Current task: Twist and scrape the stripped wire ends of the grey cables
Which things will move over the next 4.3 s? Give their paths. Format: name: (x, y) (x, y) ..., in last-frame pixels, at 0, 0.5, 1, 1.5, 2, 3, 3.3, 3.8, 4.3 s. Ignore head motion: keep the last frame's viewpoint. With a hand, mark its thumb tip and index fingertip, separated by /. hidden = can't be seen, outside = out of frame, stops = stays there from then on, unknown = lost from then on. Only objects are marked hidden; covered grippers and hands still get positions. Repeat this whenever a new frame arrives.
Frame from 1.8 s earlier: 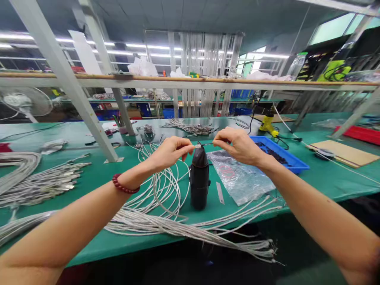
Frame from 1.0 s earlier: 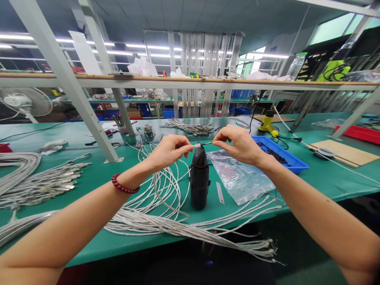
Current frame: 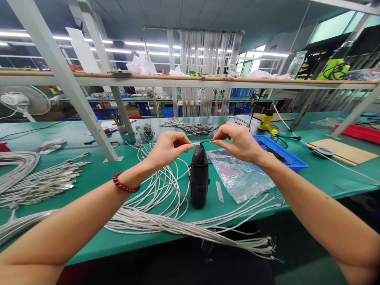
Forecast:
left hand: (195, 147)/(190, 151) (193, 145)/(188, 155) (193, 145)/(188, 153) (195, 144)/(186, 157) (193, 142)/(191, 155) (194, 146)/(189, 152) (193, 146)/(187, 152) (191, 142)/(185, 157) (192, 146)/(187, 158)

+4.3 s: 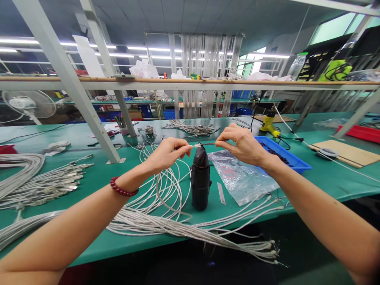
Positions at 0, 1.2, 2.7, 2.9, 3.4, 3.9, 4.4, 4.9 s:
grey braided cable: (195, 146) (125, 139) hidden hidden hidden hidden hidden hidden
grey braided cable: hidden hidden (236, 224) (282, 213) (273, 224) (258, 226) (254, 226) (259, 230)
left hand: (194, 148)/(189, 159) (134, 126)/(134, 136) (220, 235)/(219, 239) (218, 242)/(220, 243) (269, 235)/(272, 234) (260, 227)/(260, 243) (258, 227)/(254, 244) (261, 233)/(261, 244)
right hand: (216, 143)/(219, 148) (260, 176)/(257, 169) (238, 213)/(231, 217) (278, 208)/(267, 212) (270, 219)/(265, 224) (261, 224)/(257, 226) (258, 226)/(252, 220) (263, 219)/(259, 224)

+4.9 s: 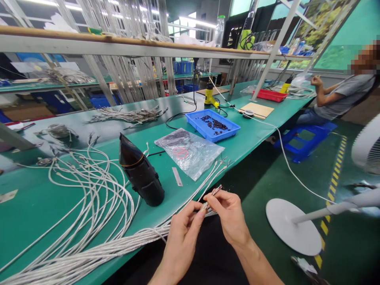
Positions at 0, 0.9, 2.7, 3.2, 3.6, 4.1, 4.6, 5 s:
grey braided cable: (204, 207) (200, 209) (193, 210) (189, 199) (186, 198) (188, 202) (184, 205) (184, 205)
small black heat-shrink sleeve: hidden hidden hidden hidden (203, 190) (198, 195) (191, 201) (190, 203)
left hand: (206, 209)/(209, 217) (199, 208)/(196, 230) (194, 215)/(202, 226) (190, 198)/(201, 198) (189, 197)/(197, 200) (188, 207)/(193, 214) (186, 207)/(191, 217) (187, 207)/(187, 224)
right hand: (206, 195)/(204, 201) (214, 176)/(217, 189) (192, 144)/(193, 140) (212, 165)/(208, 164) (204, 190)/(205, 184) (189, 201)/(191, 200) (193, 197)/(195, 194) (193, 198)/(193, 195)

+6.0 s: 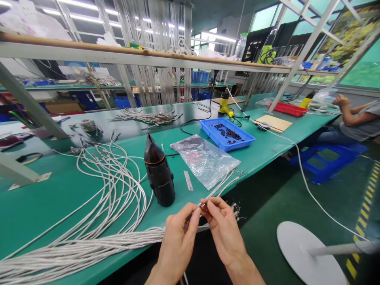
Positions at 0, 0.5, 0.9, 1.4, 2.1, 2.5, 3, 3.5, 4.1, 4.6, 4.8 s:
grey braided cable: (199, 207) (200, 207) (199, 207) (199, 209) (199, 224) (195, 221) (194, 221) (192, 220) stops
small black heat-shrink sleeve: (205, 205) (205, 205) (204, 206) (205, 207) (207, 208) (200, 215) (199, 216) (197, 216) stops
left hand: (201, 211)/(206, 218) (203, 212)/(206, 221) (202, 209)/(201, 227) (203, 210)/(204, 225) (204, 228)/(211, 245) (195, 224)/(198, 245) (194, 219)/(195, 241) (192, 220)/(192, 245) (191, 224)/(191, 244) (191, 219)/(191, 245) (191, 220)/(189, 247)
right hand: (208, 202)/(208, 201) (208, 202)/(208, 202) (207, 202)/(207, 200) (202, 207)/(202, 204) (209, 201)/(210, 188) (200, 212)/(198, 207) (197, 212)/(199, 214) (196, 214)/(196, 216) (194, 212)/(198, 216) (195, 215)/(194, 216) (194, 214)/(193, 215)

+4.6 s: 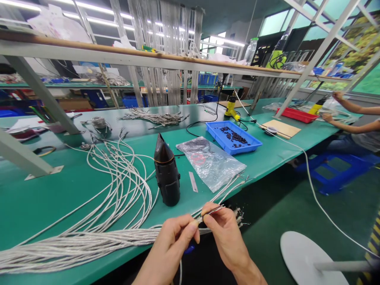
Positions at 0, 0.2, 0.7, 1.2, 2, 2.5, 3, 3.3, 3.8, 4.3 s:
grey braided cable: (198, 220) (198, 220) (197, 221) (196, 221) (192, 219) (166, 232) (148, 160) (145, 139) (149, 135) (152, 137)
small black heat-shrink sleeve: (204, 216) (203, 216) (202, 218) (201, 217) (197, 215) (178, 225) (160, 155) (155, 137) (157, 133) (159, 136)
left hand: (199, 219)/(198, 245) (199, 220)/(196, 246) (198, 220)/(195, 248) (196, 220)/(192, 247) (192, 220)/(191, 246) (166, 232)/(168, 256) (144, 160)/(145, 176) (146, 141)/(142, 159) (150, 136)/(146, 150) (153, 141)/(152, 147)
right hand: (203, 216)/(201, 216) (201, 215)/(200, 216) (199, 215)/(200, 220) (199, 216)/(197, 218) (196, 214)/(195, 219) (197, 216)/(188, 221) (180, 150)/(179, 154) (171, 133)/(176, 138) (169, 129)/(172, 134) (172, 133)/(173, 136)

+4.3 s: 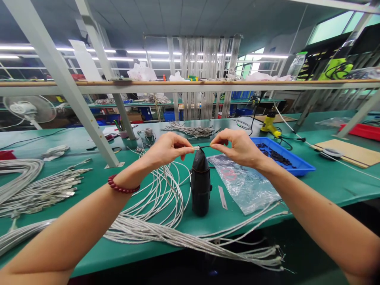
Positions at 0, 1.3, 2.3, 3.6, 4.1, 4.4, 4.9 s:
grey braided cable: (195, 148) (200, 166) (238, 231) (238, 232) (239, 232) (241, 237) (239, 230)
small black heat-shrink sleeve: (201, 147) (210, 166) (245, 225) (245, 228) (245, 227) (244, 230) (244, 225)
left hand: (197, 151)/(194, 156) (199, 164)/(193, 180) (241, 232)/(237, 250) (242, 234)/(241, 243) (244, 235)/(242, 250) (246, 238)/(239, 256) (244, 233)/(237, 256)
right hand: (212, 146)/(212, 149) (233, 154)/(228, 155) (248, 223)/(241, 217) (245, 228)/(242, 219) (243, 226)/(242, 230) (242, 226)/(240, 236) (241, 223)/(239, 222)

